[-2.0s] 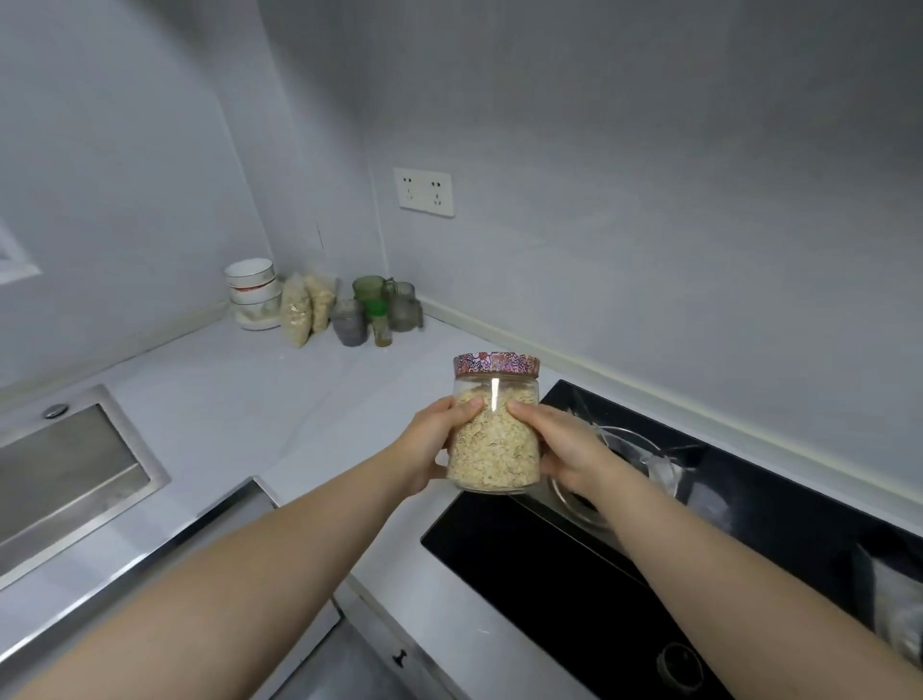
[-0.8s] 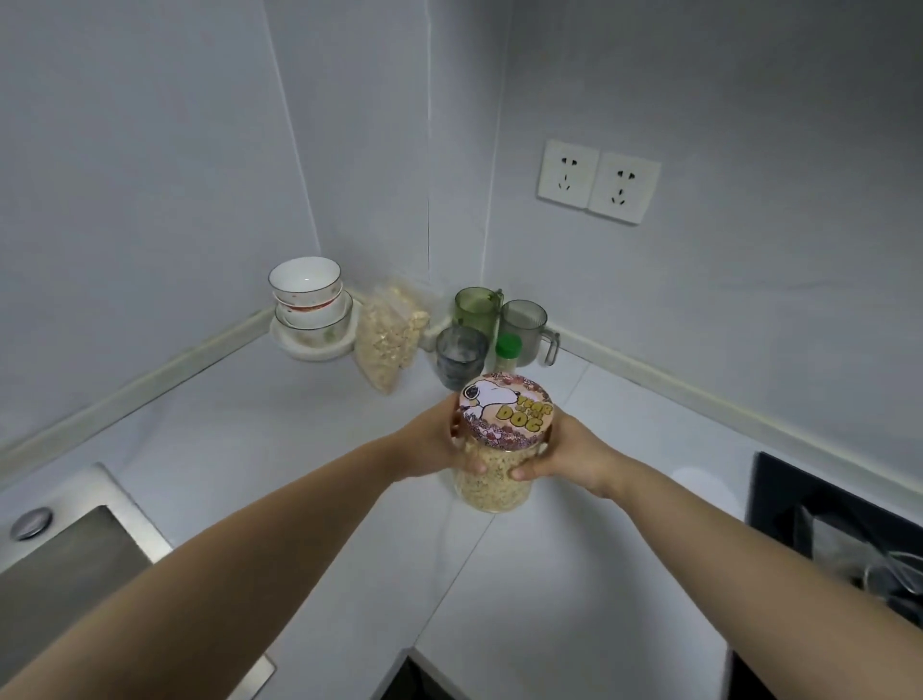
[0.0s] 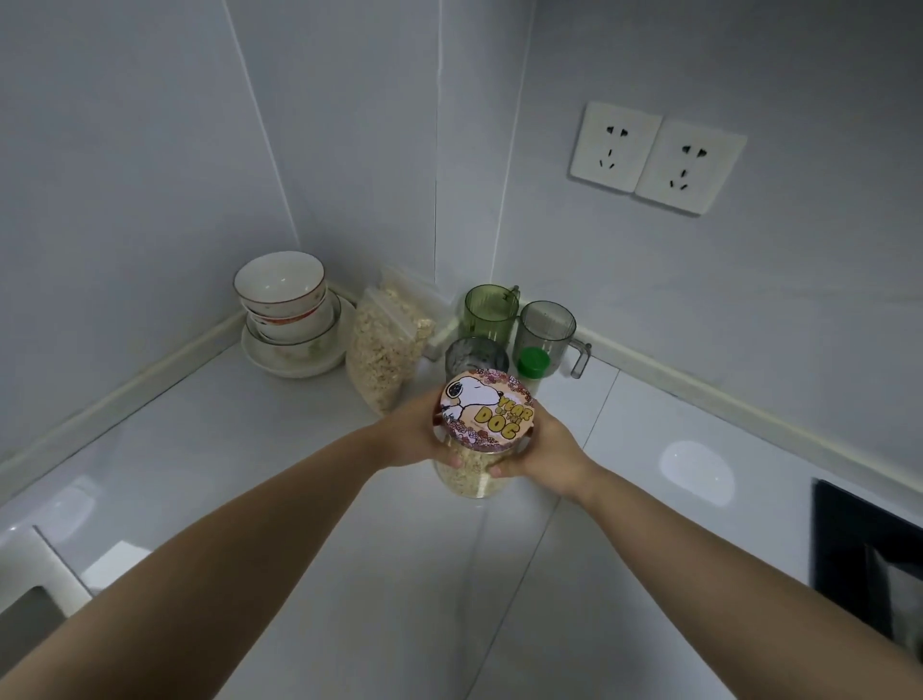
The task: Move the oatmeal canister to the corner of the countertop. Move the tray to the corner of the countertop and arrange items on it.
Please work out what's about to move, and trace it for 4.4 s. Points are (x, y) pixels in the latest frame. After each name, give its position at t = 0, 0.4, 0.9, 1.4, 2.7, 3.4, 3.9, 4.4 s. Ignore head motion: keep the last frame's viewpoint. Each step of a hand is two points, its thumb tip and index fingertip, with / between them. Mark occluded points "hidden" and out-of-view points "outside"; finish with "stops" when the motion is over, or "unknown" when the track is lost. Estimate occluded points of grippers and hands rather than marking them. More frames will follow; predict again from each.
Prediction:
left hand: (459, 469)/(474, 403) (451, 467)/(466, 404) (448, 460)/(439, 448) (638, 528)/(653, 460) unknown
right hand: (489, 476)/(499, 403) (483, 474)/(502, 398) (509, 464)/(523, 433) (721, 516)/(720, 476) unknown

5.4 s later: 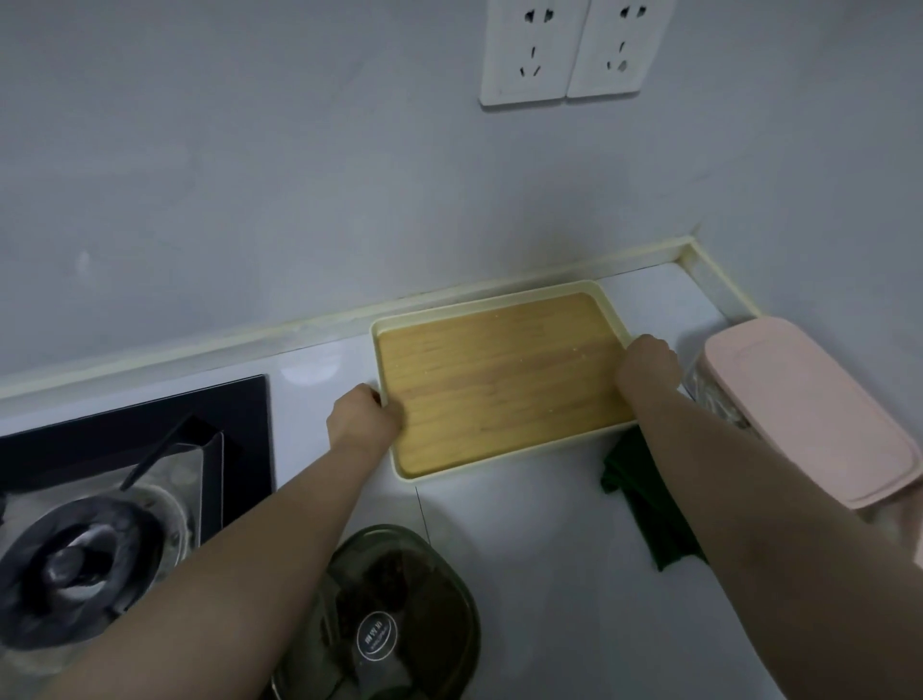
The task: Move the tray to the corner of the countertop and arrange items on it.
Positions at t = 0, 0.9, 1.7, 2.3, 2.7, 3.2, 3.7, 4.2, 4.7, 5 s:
wood-look tray with cream rim: (505, 380) (441, 398) outside hidden hidden hidden hidden hidden hidden hidden
left hand: (387, 402)/(381, 406) (253, 436)/(259, 432) outside unknown
right hand: (639, 357)/(640, 356) (635, 361)/(632, 355) (237, 629)/(257, 588) outside outside unknown

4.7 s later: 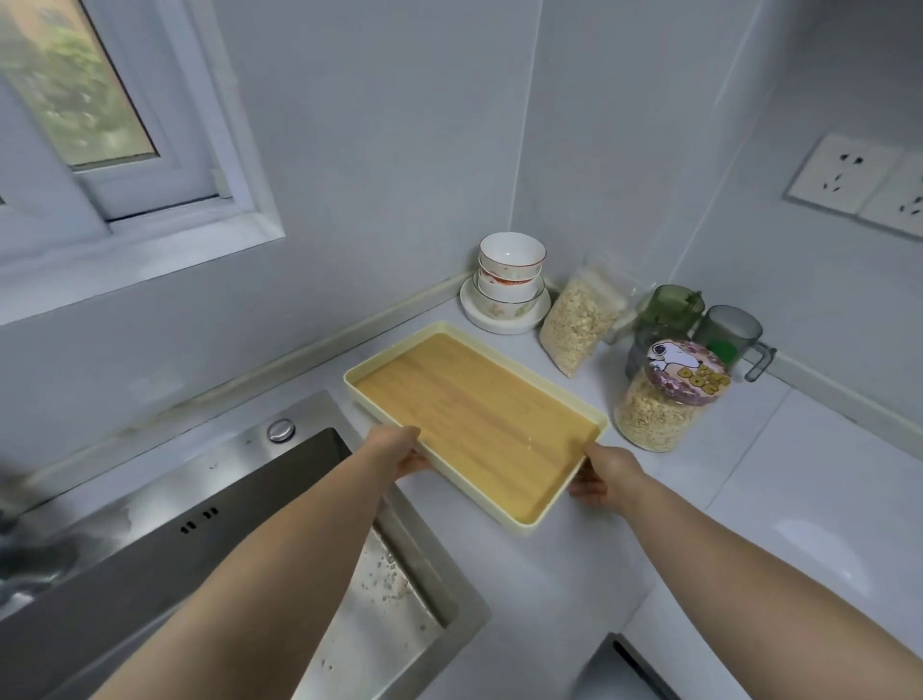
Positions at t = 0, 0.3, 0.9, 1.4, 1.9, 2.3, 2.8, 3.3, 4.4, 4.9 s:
wood-look tray with cream rim: (475, 420) (468, 392) (464, 386) (466, 389) (465, 387) (465, 386) (466, 377) stops
larger zip bag of oats: (580, 320) (580, 320) (580, 320) (580, 320) (580, 320) (580, 320) (580, 320) (578, 319) (543, 328) (534, 339)
smaller zip bag of oats: (617, 307) (617, 307) (617, 307) (617, 307) (617, 307) (617, 307) (617, 307) (617, 307) (617, 307) (596, 301)
left hand: (418, 431)/(420, 440) (411, 414)/(412, 423) (406, 399)/(402, 415) (413, 419)/(410, 422) (403, 421)/(405, 420) (403, 412)/(407, 422) (507, 390)/(505, 398) (565, 337)/(551, 317) (570, 319)/(550, 304) (562, 322)/(537, 318)
right hand: (575, 446)/(574, 466) (556, 420)/(563, 442) (552, 425)/(554, 440) (544, 438)/(540, 454) (545, 426)/(545, 445) (541, 425)/(554, 437) (618, 374)/(624, 394) (630, 290)/(638, 303) (595, 251)/(600, 258) (642, 285)/(643, 287)

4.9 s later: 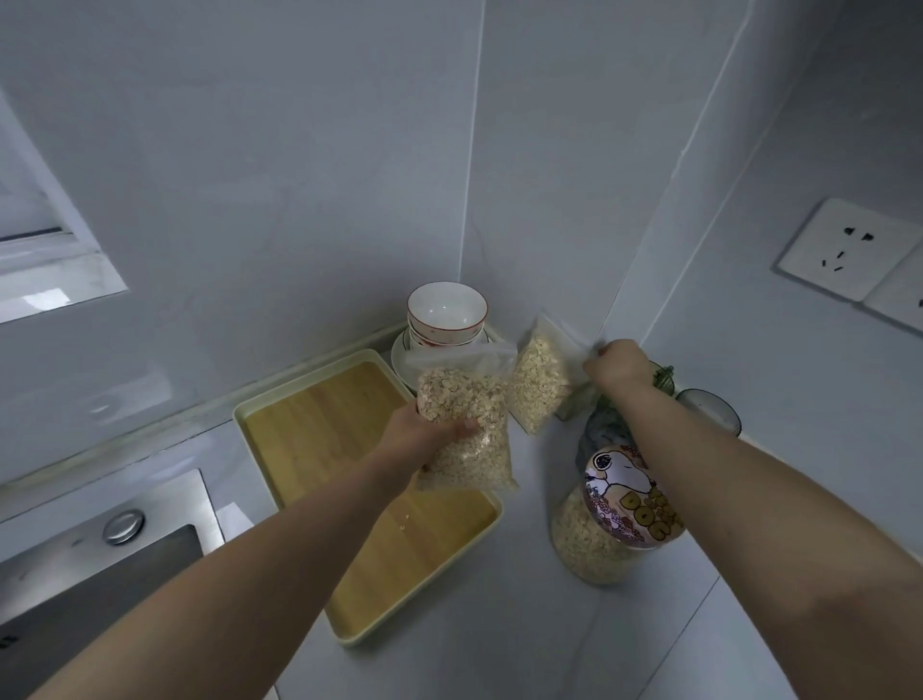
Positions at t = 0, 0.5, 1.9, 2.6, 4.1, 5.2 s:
oatmeal canister with cartoon lid: (611, 517) (611, 517) (611, 517) (611, 517) (616, 520) (525, 445)
larger zip bag of oats: (464, 420) (423, 430) (284, 371) (274, 369) stops
smaller zip bag of oats: (542, 378) (527, 396) (338, 352) (328, 354) (335, 347) (335, 347)
left hand: (481, 420)/(458, 404) (434, 422)/(416, 413) (283, 385)/(254, 360) (266, 384)/(257, 393) (599, 481)/(579, 472) (493, 427)/(504, 411)
right hand: (597, 365)/(595, 371) (552, 343)/(544, 347) (355, 318)/(345, 318) (354, 342)/(353, 309) (651, 489)/(643, 501) (552, 422)/(543, 408)

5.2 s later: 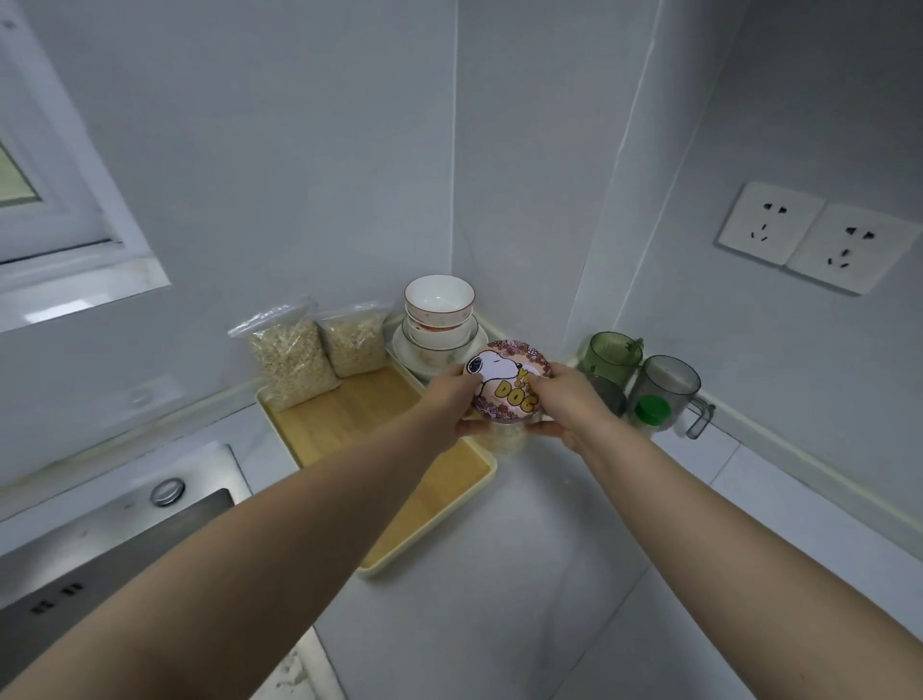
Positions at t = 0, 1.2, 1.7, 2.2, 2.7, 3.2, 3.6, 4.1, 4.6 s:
oatmeal canister with cartoon lid: (506, 394) (401, 393) (384, 369) (378, 363) stops
gray textured glass cup: (607, 395) (607, 395) (607, 395) (607, 395) (607, 395) (607, 395) (594, 408) (596, 410) (578, 449)
smoky gray mug with handle: (666, 391) (666, 391) (666, 391) (666, 391) (666, 391) (666, 391) (662, 385) (660, 391) (693, 453)
left hand: (479, 382)/(489, 371) (389, 428)/(368, 384) (373, 401)/(353, 369) (369, 395)/(355, 398) (446, 421)/(444, 412) (560, 449)/(549, 406) (605, 429)/(580, 378) (606, 430)/(594, 375) (585, 473)/(576, 411)
right hand: (529, 377)/(522, 368) (407, 429)/(420, 385) (389, 403)/(403, 364) (394, 398)/(410, 371) (484, 420)/(489, 393) (632, 429)/(618, 415) (674, 380)/(684, 360) (653, 389)/(670, 356) (688, 449)/(710, 416)

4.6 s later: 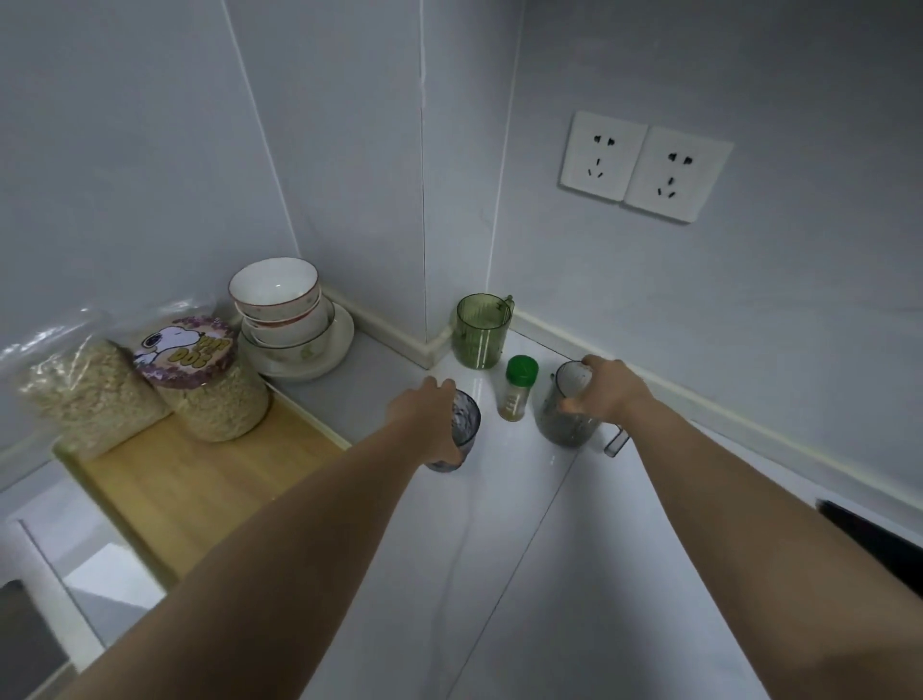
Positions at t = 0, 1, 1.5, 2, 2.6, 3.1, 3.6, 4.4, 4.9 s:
gray textured glass cup: (454, 429) (361, 477) (209, 468) (164, 450) (159, 429) (146, 434) (133, 440) stops
smoky gray mug with handle: (570, 406) (424, 447) (290, 437) (266, 432) (262, 423) (259, 424) (253, 415) stops
spice bottle with green cap: (516, 388) (516, 388) (516, 388) (516, 388) (516, 388) (516, 388) (516, 388) (437, 408) (389, 402)
left hand: (461, 454)/(447, 387) (370, 514)/(339, 420) (218, 489)/(173, 422) (172, 463)/(125, 415) (166, 445)/(115, 394) (171, 445)/(147, 390) (330, 424)/(320, 368) (424, 434)/(412, 405) (392, 396)/(384, 396)
right hand: (559, 405)/(580, 365) (392, 460)/(418, 383) (256, 457)/(274, 377) (250, 454)/(240, 381) (266, 432)/(246, 381) (262, 442)/(247, 365) (425, 395)/(423, 341) (450, 387)/(443, 370) (447, 327)/(478, 296)

